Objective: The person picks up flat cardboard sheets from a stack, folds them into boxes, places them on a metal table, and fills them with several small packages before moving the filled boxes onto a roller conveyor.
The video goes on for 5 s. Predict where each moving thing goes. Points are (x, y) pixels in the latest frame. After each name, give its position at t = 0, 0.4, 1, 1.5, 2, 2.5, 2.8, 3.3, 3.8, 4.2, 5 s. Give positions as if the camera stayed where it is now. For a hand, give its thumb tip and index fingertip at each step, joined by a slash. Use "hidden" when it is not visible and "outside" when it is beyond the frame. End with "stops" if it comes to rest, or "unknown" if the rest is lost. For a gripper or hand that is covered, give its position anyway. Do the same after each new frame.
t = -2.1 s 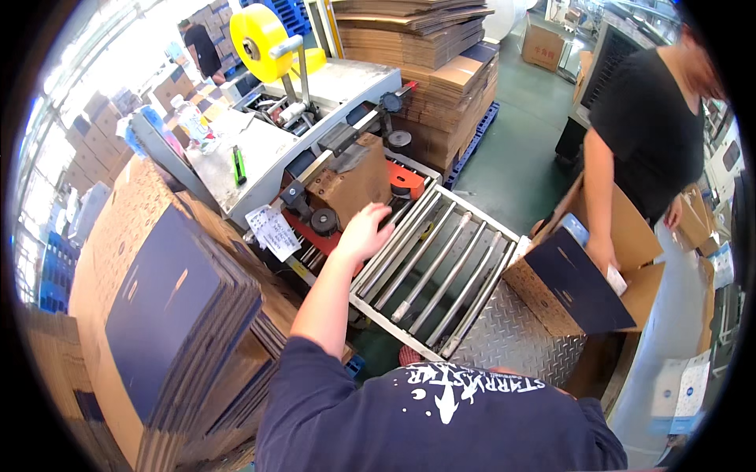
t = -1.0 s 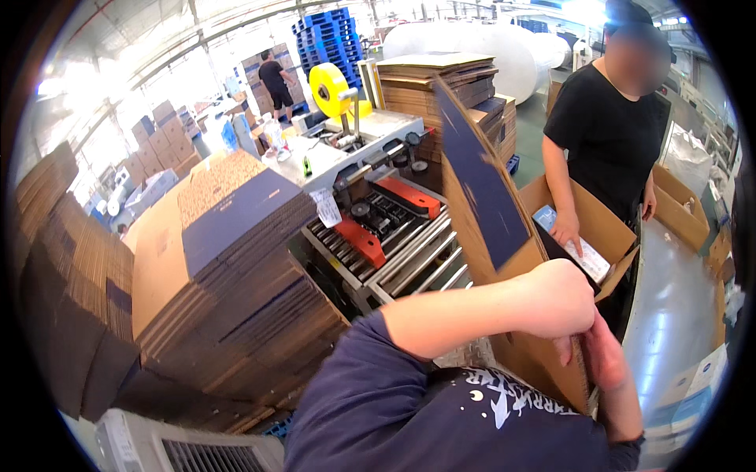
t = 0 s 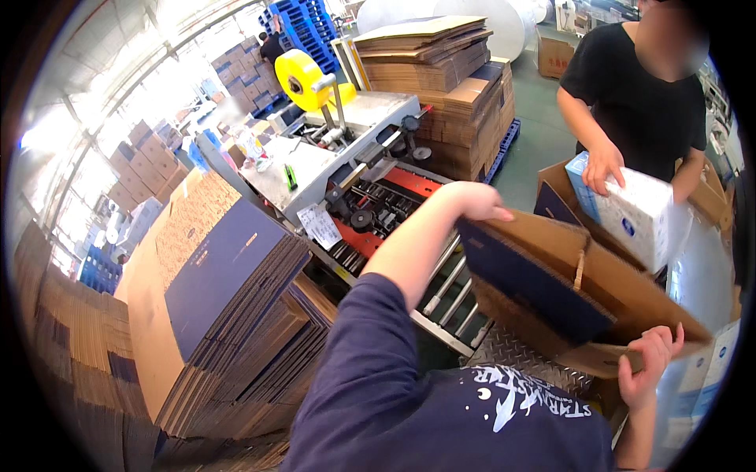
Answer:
brown and navy cardboard box: (567, 295) (578, 291) (578, 302) (592, 333) (508, 269) (542, 299) (512, 302) (553, 326) (567, 337) (572, 337) (547, 331)
left hand: (512, 220)/(497, 215) (541, 348)/(528, 319) (538, 310)/(536, 255) (507, 330)/(498, 336) (540, 338)/(556, 298) (490, 296)/(503, 277) (434, 263)/(429, 248) (509, 355)/(505, 303) (518, 357)/(516, 309) (520, 357)/(518, 312) (515, 356)/(507, 305)
right hand: (627, 358)/(637, 351) (563, 363)/(567, 352) (636, 264)/(644, 246) (678, 344)/(666, 344) (659, 302)/(653, 271) (574, 357)/(608, 333) (575, 362)/(598, 327) (658, 389)/(665, 381) (637, 410)/(648, 402) (639, 410)/(650, 400) (661, 403)/(670, 395)

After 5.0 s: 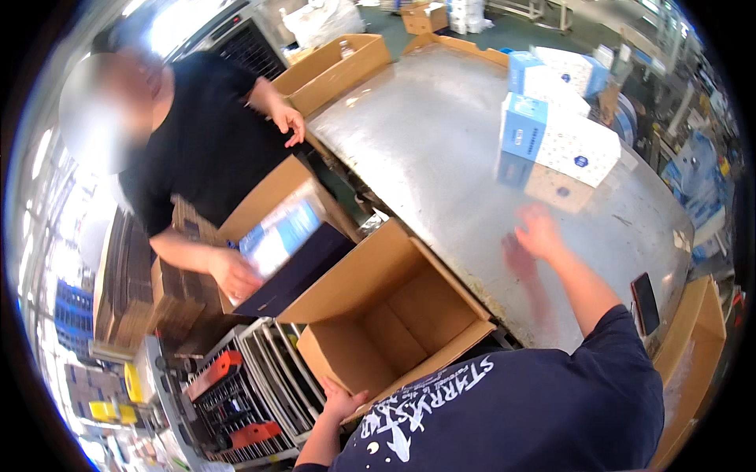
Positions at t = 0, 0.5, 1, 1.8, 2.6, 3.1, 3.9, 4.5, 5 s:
brown and navy cardboard box: (384, 321) (368, 330) (352, 334) (335, 324) (335, 324) (335, 324) (357, 322) (354, 306) (353, 313)
three blue and white tissue packs: (558, 118) (543, 120) (537, 121) (541, 168) (532, 230) (483, 210) (371, 339) hidden hidden
left hand: (369, 393)/(323, 377) (356, 405)/(349, 392) (339, 403)/(335, 397) (453, 264)/(451, 239) (479, 293)/(478, 259) (394, 346)/(395, 309) (355, 323)/(340, 312) (391, 329)/(376, 309) (391, 331)/(381, 319)
right hand: (521, 231)/(520, 214) (553, 147)/(555, 130) (558, 121)/(565, 104) (571, 142)/(567, 117) (601, 251)/(588, 222) (537, 303)/(523, 287) (688, 339)/(690, 338) (645, 377)/(649, 383) (640, 373)/(645, 376)

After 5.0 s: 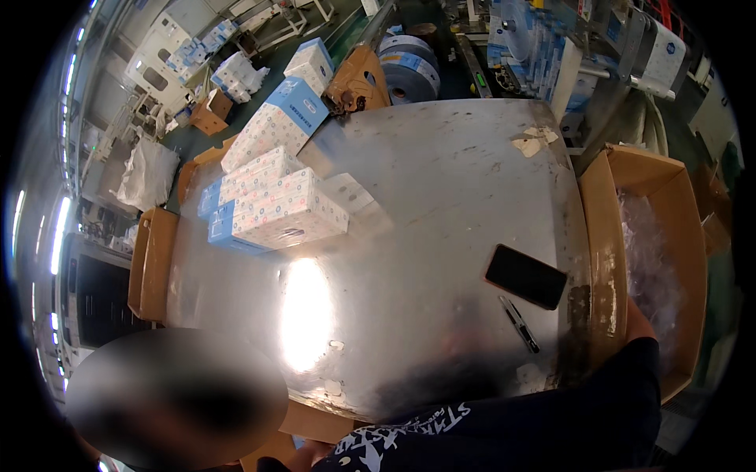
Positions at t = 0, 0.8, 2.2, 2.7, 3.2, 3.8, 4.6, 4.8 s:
brown and navy cardboard box: (305, 434) (295, 435) (305, 451) (304, 449) (297, 450) (291, 454) stops
three blue and white tissue packs: (274, 189) (274, 189) (274, 189) (274, 189) (274, 189) (274, 189) (323, 202) (314, 221)
small clear plastic packet: hidden hidden (573, 296) (575, 286) (577, 275) (273, 434) (322, 434) hidden
left hand: (332, 434)/(323, 427) (336, 439)/(334, 435) (349, 428)/(351, 418) (318, 429)/(317, 418) (307, 427)/(306, 417) (285, 430)/(280, 424) (320, 431)/(326, 434) (327, 433)/(328, 443)
right hand: (604, 279)/(615, 270) (601, 267)/(609, 256) (584, 240)/(584, 225) (496, 210)/(498, 182) (564, 238)/(571, 230) (259, 348)/(243, 323) (288, 161)/(287, 129) (291, 186)/(291, 150)

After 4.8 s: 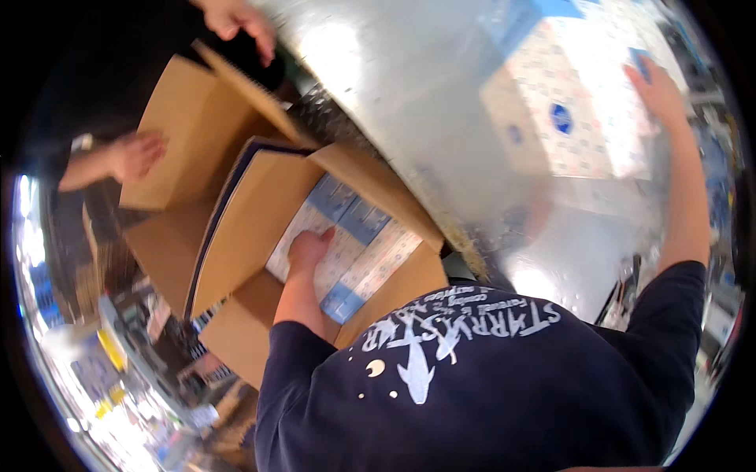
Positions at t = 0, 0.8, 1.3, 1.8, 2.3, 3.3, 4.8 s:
brown and navy cardboard box: (319, 254) (319, 254) (319, 254) (319, 288) (320, 222) (279, 276) (275, 264)
three blue and white tissue packs: (585, 83) (543, 188) (528, 60) (345, 240) (345, 240) (345, 240) hidden
left hand: (333, 233)/(317, 242) (513, 237)/(502, 170) (494, 297)/(509, 245) (268, 291)/(258, 277) (313, 306)/(296, 283) (293, 329)/(275, 312) (239, 289)/(226, 268)
right hand: (630, 70)/(644, 56) (630, 227)/(629, 194) (686, 204)/(654, 156) (510, 261)/(492, 235) (436, 181)/(437, 164) (309, 245)/(295, 219) (315, 250)/(310, 223)

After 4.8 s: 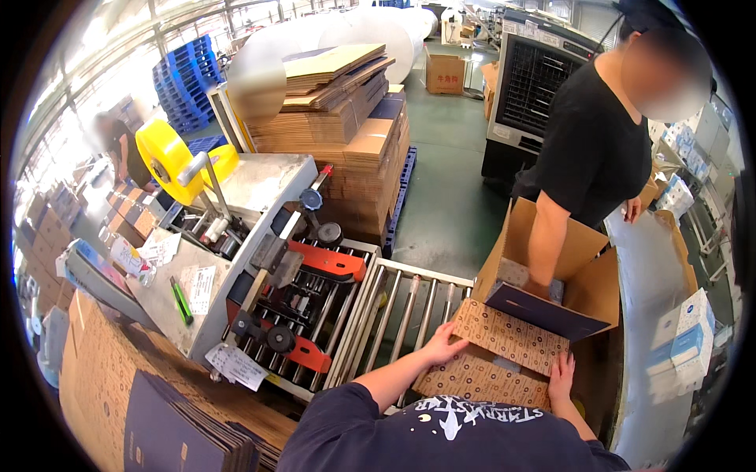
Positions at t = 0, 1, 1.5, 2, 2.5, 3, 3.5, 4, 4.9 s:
brown and navy cardboard box: (496, 358) (341, 292) (303, 292) (330, 349) hidden hidden hidden hidden hidden
brown and navy cardboard box: (130, 395) (130, 395) (130, 395) (108, 404) (319, 374) (524, 380) (548, 375) (542, 343) (533, 366)
left hand: (464, 345)/(456, 322) (373, 290)/(361, 273) (360, 316)/(348, 305) outside unknown
right hand: (549, 369)/(558, 353) (396, 290)/(409, 278) (531, 407)/(532, 402) (544, 408)/(540, 401) (609, 389)/(596, 378) (593, 457)/(583, 426) (606, 390)/(624, 371) (592, 402)/(600, 396) (588, 384)/(593, 358)

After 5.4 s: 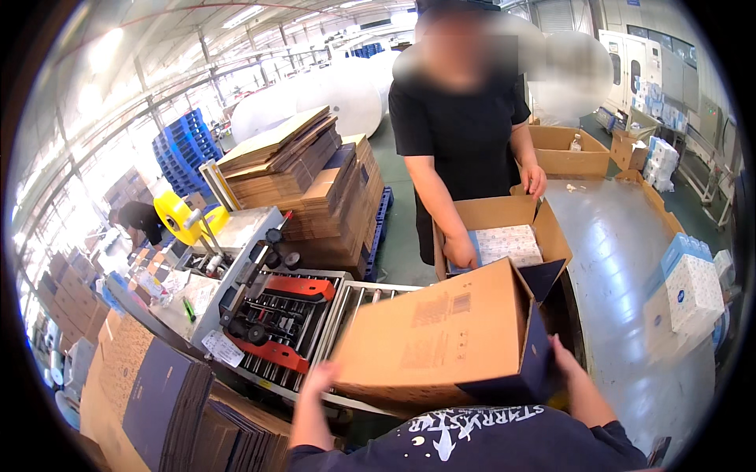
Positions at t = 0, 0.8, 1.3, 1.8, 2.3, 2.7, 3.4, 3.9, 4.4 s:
brown and navy cardboard box: (443, 342) (475, 352) (469, 365) (461, 351) (438, 345) (463, 340) stops
three blue and white tissue packs: (691, 286) (691, 286) (691, 286) (686, 282) (678, 284) (672, 287) (646, 323) (641, 303) (607, 264)
left hand: (339, 370)/(338, 374) (410, 376)/(404, 348) (415, 380)/(412, 351) (427, 380)/(421, 353) (412, 377)/(410, 372) (545, 338)/(537, 334) (604, 317)/(600, 308) (590, 346)/(598, 328) (545, 304)/(556, 272)
right hand: (555, 330)/(540, 339) (549, 357)/(563, 331) (545, 363)/(546, 356) (681, 308)/(690, 301) (696, 302)/(701, 302) (695, 297)/(704, 280) (665, 354)/(672, 342) (664, 368)/(664, 343) (627, 375)/(630, 350)

